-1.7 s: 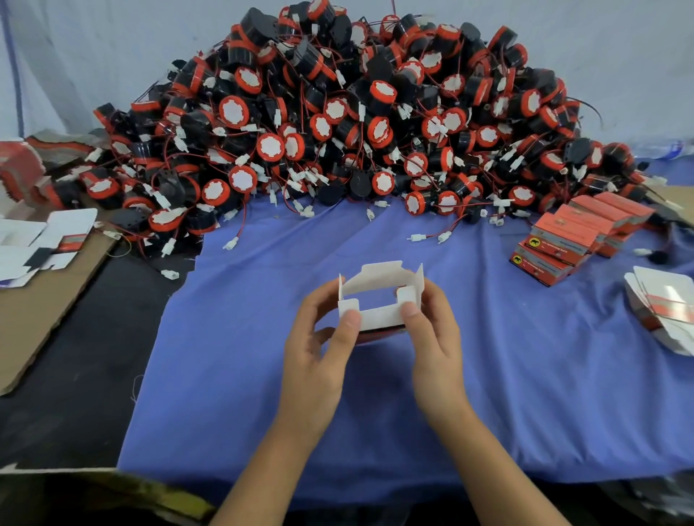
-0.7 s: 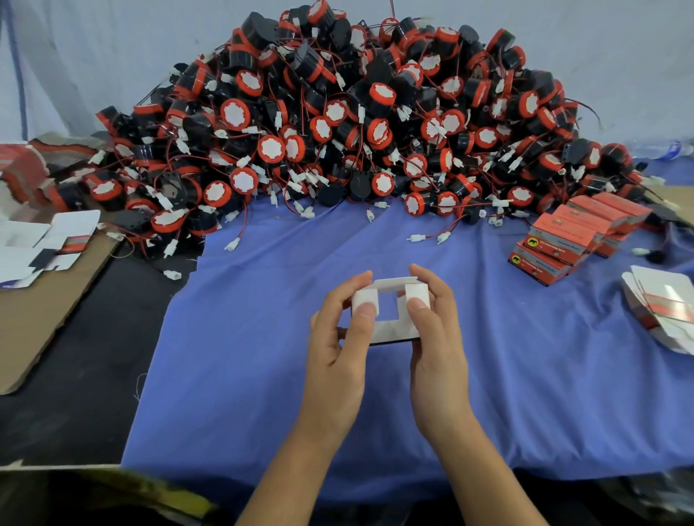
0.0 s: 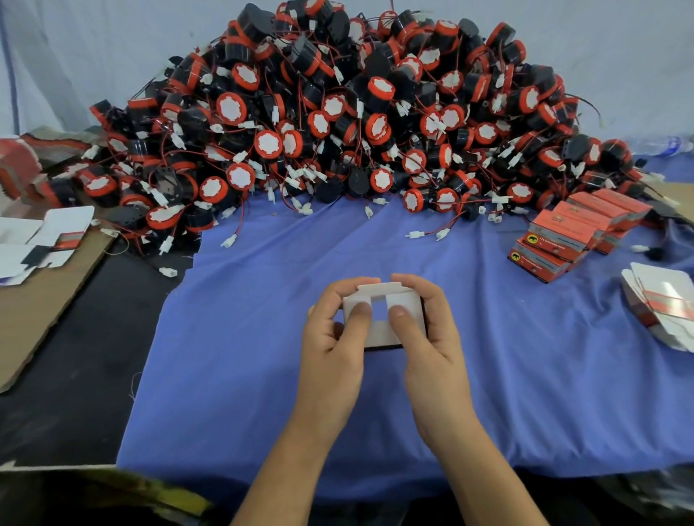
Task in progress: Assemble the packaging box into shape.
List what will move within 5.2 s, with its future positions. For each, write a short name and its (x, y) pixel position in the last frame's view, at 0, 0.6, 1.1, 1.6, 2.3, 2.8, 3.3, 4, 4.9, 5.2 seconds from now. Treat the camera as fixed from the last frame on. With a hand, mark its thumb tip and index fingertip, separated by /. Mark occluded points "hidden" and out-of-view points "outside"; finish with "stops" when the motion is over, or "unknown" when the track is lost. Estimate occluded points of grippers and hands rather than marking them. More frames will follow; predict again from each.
red and white cardboard box: (383, 317) (386, 326) (394, 328) (394, 326) (382, 329) (385, 335) (382, 333) (387, 344) (394, 377) (388, 378)
left hand: (362, 302)/(382, 284) (380, 310)/(386, 291) (375, 315)/(390, 283) (351, 289)/(380, 280) (352, 305)/(385, 299) (368, 331)/(393, 310) (367, 333)/(388, 306) (373, 320)/(365, 282) (387, 388)/(391, 311) (379, 395)/(403, 315)
right hand: (395, 312)/(390, 282) (404, 312)/(392, 296) (405, 312)/(402, 283) (422, 302)/(407, 296) (417, 303)/(390, 271) (410, 318)/(384, 301) (385, 339)/(384, 301) (407, 313)/(393, 305) (409, 328)/(393, 310) (397, 341)/(391, 315)

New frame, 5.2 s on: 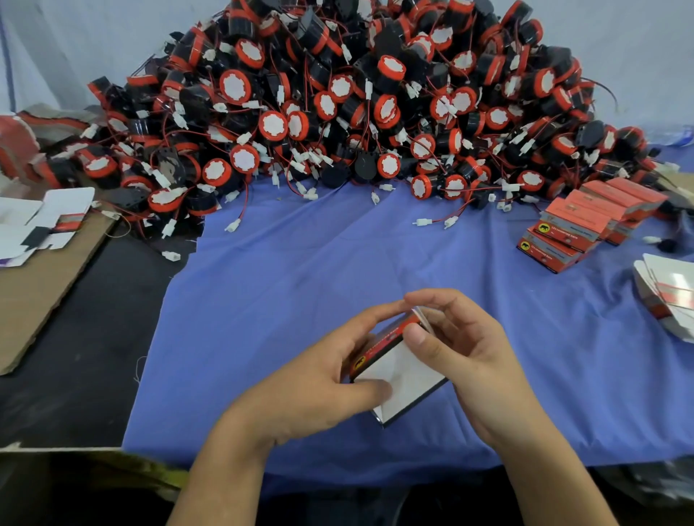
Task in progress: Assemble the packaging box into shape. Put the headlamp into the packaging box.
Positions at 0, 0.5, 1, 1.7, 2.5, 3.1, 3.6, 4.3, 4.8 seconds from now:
red and white cardboard box: (399, 365) (410, 373) (418, 372) (405, 363) (360, 318) (362, 322) (363, 320) (371, 325) (371, 325)
left hand: (389, 383)/(415, 303) (414, 417)/(414, 295) (412, 395)/(426, 305) (422, 423)/(409, 277) (354, 350)/(313, 263) (328, 322)/(329, 288) (323, 306)/(327, 281) (335, 206)/(330, 193) (335, 192)/(333, 168)
right hand: (411, 328)/(403, 302) (432, 305)/(396, 307) (429, 325)/(396, 312) (437, 305)/(398, 303) (389, 348)/(374, 297) (403, 319)/(402, 314) (418, 301)/(405, 280) (358, 211)/(358, 198) (344, 195)/(345, 170)

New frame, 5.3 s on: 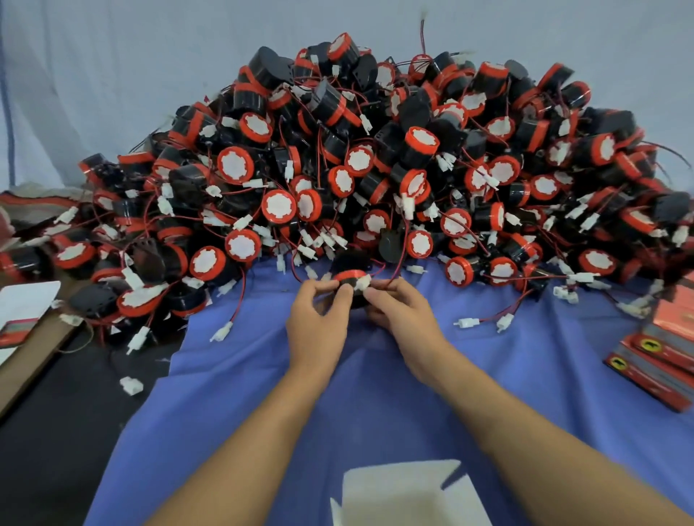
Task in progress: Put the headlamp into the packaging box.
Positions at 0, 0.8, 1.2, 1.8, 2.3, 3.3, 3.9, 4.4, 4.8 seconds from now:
red and white cardboard box: (407, 501) (407, 501) (407, 501) (389, 496) (397, 486) (384, 475) (398, 485) (395, 477) (399, 482)
red and black wired headlamp: (351, 278) (390, 499) outside outside outside outside outside outside outside
left hand: (346, 288)/(341, 284) (409, 519)/(369, 395) outside/(438, 505) outside/(390, 522) outside/(410, 509) outside outside outside outside
right hand: (365, 293)/(365, 292) (554, 366)/(536, 374) (601, 441)/(612, 468) (445, 491)/(432, 492) (438, 484)/(440, 492) (354, 521)/(356, 516) outside outside/(378, 522) outside/(381, 517)

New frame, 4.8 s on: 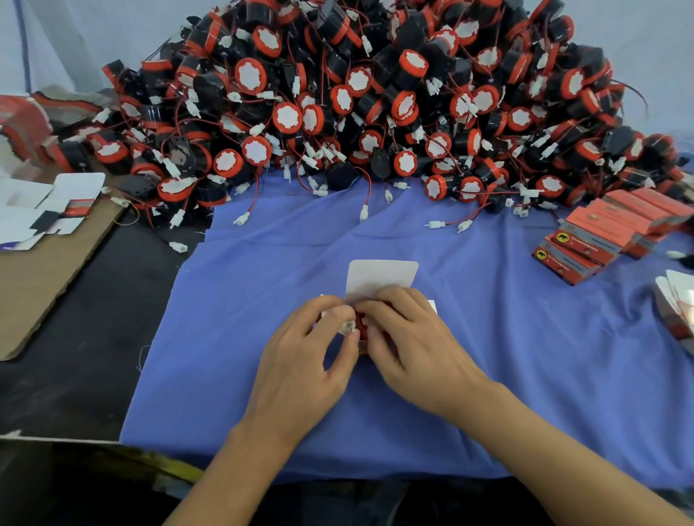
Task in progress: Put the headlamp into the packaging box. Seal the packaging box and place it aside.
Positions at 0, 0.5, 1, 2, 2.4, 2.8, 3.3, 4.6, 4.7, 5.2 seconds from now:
red and white cardboard box: (372, 314) (371, 312) (376, 317) (373, 317) (373, 324) (362, 323) (363, 322) (359, 317) (360, 315) (418, 281)
left hand: (350, 331)/(352, 319) (354, 331)/(354, 330) (361, 334)/(343, 302) (347, 323)/(357, 306) (346, 320)/(349, 303) (334, 334)/(342, 316) (343, 322)/(353, 297) (345, 336)/(350, 318) (345, 333)/(354, 314) (396, 312)/(399, 271)
right hand: (375, 321)/(357, 312) (375, 328)/(364, 313) (396, 321)/(381, 310) (419, 297)/(411, 273) (400, 307)/(389, 295) (386, 323)/(380, 307) (387, 314)/(371, 294) (377, 322)/(376, 304) (375, 324)/(373, 303) (431, 298)/(440, 271)

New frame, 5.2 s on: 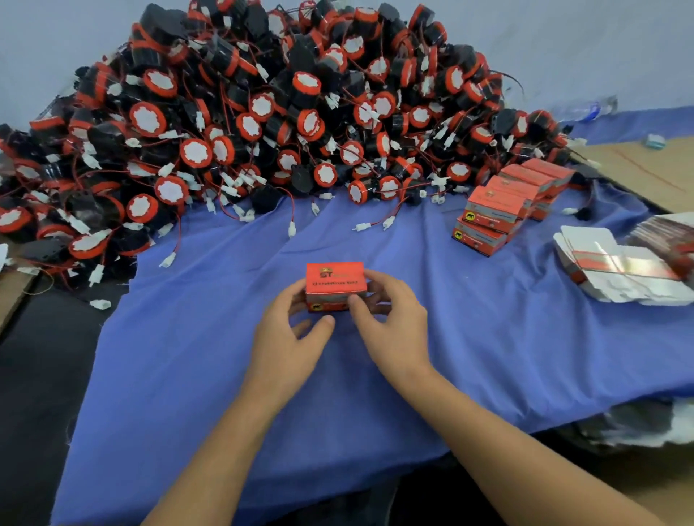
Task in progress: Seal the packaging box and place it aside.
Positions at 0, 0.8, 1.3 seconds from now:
red and white cardboard box: (335, 285) (471, 242) (463, 239)
left hand: (327, 318)/(319, 279) (454, 272)/(434, 231) (500, 256)/(508, 246)
right hand: (357, 297)/(358, 271) (477, 281)/(476, 248) (529, 273)/(549, 242)

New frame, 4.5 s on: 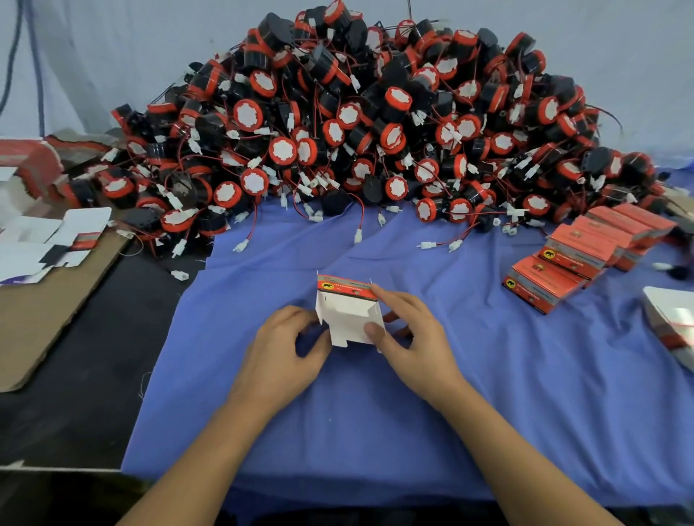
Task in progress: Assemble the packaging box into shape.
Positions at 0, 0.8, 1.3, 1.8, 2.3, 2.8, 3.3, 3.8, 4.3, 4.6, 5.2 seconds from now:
red and white cardboard box: (349, 309) (352, 314) (356, 319) (358, 322) (348, 317) (349, 320) (351, 317) (369, 325) (370, 343) (374, 344) (379, 351)
left hand: (329, 333)/(325, 337) (331, 322)/(324, 283) (334, 327)/(341, 301) (323, 328)/(337, 307) (314, 325)/(328, 303) (326, 341)/(336, 316) (325, 301)/(338, 290) (345, 280)/(368, 276) (345, 309)/(367, 289) (344, 303)/(363, 285) (366, 316)/(379, 297)
right hand: (368, 321)/(371, 284) (356, 340)/(376, 288) (366, 333)/(374, 299) (371, 330)/(372, 287) (361, 334)/(358, 295) (356, 345)/(352, 309) (384, 304)/(378, 274) (400, 283)/(366, 289) (380, 310)/(365, 293) (397, 291)/(369, 285) (402, 296)/(375, 287)

